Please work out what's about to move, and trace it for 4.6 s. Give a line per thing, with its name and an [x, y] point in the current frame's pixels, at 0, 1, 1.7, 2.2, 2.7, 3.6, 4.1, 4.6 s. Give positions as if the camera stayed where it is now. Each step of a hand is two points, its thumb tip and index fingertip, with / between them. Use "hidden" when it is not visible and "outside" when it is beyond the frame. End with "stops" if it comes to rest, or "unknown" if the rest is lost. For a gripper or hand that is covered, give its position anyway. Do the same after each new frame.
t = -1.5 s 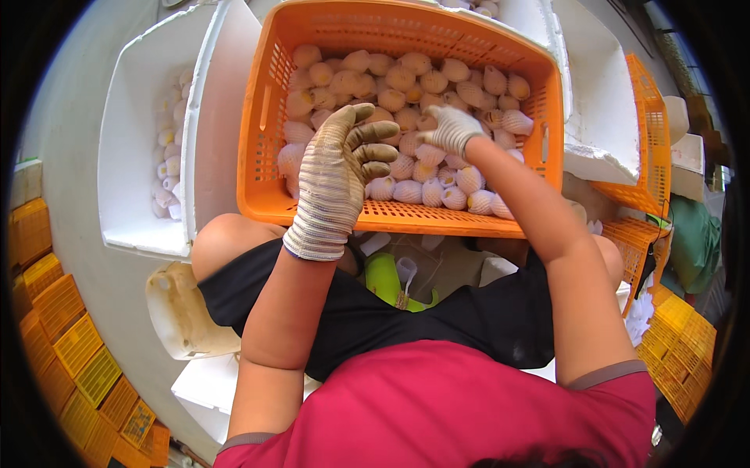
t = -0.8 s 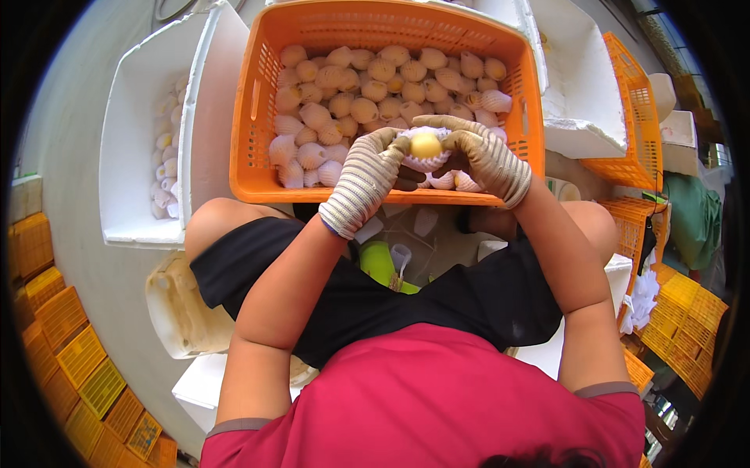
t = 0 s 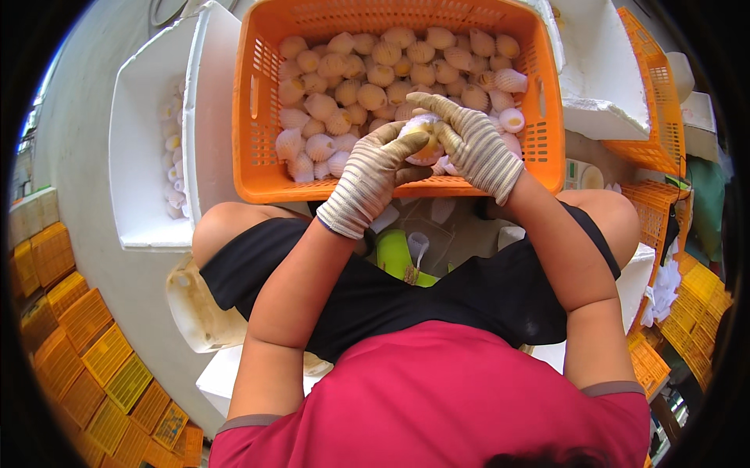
yellow fruit in white foam net: [423, 139] [400, 135] [202, 86] hidden hidden hidden hidden hidden
yellow fruit in white foam net: hidden hidden hidden hidden hidden [441, 116] [413, 123] [411, 139]
left hand: [416, 131]/[425, 128] [371, 107]/[397, 119] [218, 109]/[194, 94] [201, 122]/[208, 103] [228, 110]/[234, 93] [424, 127]/[422, 97] [426, 120]/[411, 111] [397, 116]/[409, 116]
right hand: [430, 122]/[413, 99] [402, 138]/[388, 113] [196, 59]/[197, 69] [384, 99]/[386, 95] [383, 111]/[375, 88] [464, 79]/[430, 106] [415, 150]/[421, 101] [429, 130]/[424, 116]

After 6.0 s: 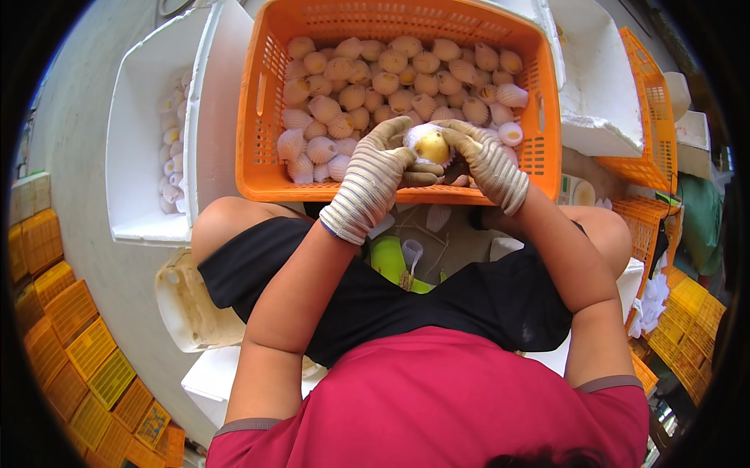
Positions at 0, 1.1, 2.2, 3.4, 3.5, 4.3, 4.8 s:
yellow fruit in white foam net: [430, 146] [461, 95] hidden hidden hidden hidden hidden
yellow fruit in white foam net: hidden hidden [451, 105] [442, 140] [432, 133] [446, 164] [437, 147]
left hand: [415, 148]/[410, 124] [493, 194]/[519, 168] [405, 99]/[399, 89] [461, 153]/[440, 122] [455, 140]/[438, 116] [435, 138]/[445, 150] [414, 116]/[429, 145]
right hand: [446, 133]/[430, 134] [475, 77]/[455, 89] [453, 104]/[446, 89] [461, 112]/[442, 129] [465, 99]/[439, 125] [436, 147]/[453, 145] [448, 133]/[450, 130]

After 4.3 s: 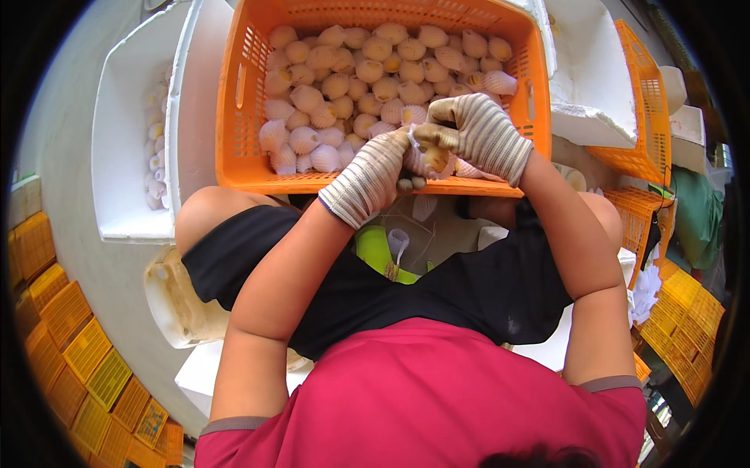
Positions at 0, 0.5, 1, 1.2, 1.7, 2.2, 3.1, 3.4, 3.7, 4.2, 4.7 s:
yellow fruit in white foam net: [429, 153] [419, 136] [418, 111] [434, 118] [117, 140] hidden hidden hidden hidden hidden hidden
left hand: [418, 127]/[428, 139] [395, 104]/[412, 133] [415, 121]/[383, 81] [385, 95]/[357, 62] [221, 75]/[222, 63] [281, 68]/[286, 56] [431, 151]/[409, 106] [412, 134]/[395, 123] [399, 122]/[393, 123] [410, 112]/[404, 101] [310, 69]/[314, 60]
right hand: [418, 136]/[436, 133] [429, 121]/[432, 118] [430, 101]/[412, 102] [436, 99]/[422, 115] [280, 60]/[277, 55] [410, 126]/[426, 97] [443, 95]/[403, 108] [419, 128]/[408, 100] [413, 127]/[405, 107] [454, 96]/[409, 93] [360, 33]/[318, 50]

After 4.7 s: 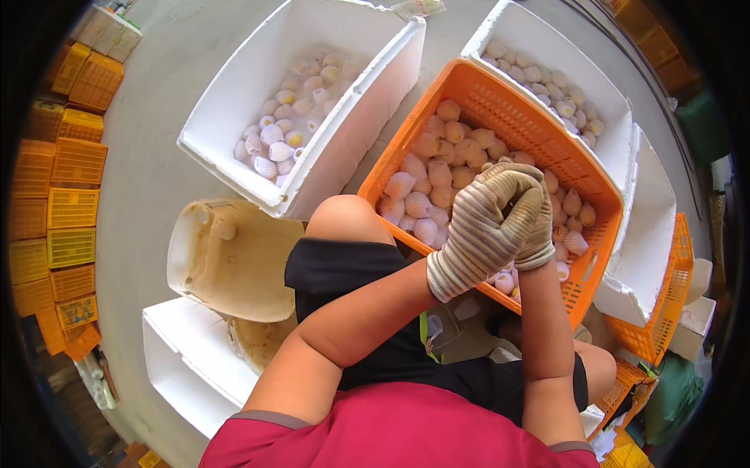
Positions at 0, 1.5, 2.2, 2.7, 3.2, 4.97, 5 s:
yellow fruit in white foam net: hidden [494, 186] [529, 183] [515, 188] [507, 208] hidden hidden
left hand: [535, 195]/[538, 190] [468, 154]/[477, 154] [464, 152]/[467, 149] [471, 157]/[475, 154] [481, 168]/[481, 161] [450, 149]/[460, 145] [450, 149]/[459, 144]
right hand: [540, 172]/[508, 162] [511, 159]/[500, 157] [571, 178]/[536, 159] [554, 182]/[519, 170] [523, 198]/[504, 197] [464, 164]/[473, 142] [464, 164]/[474, 142]

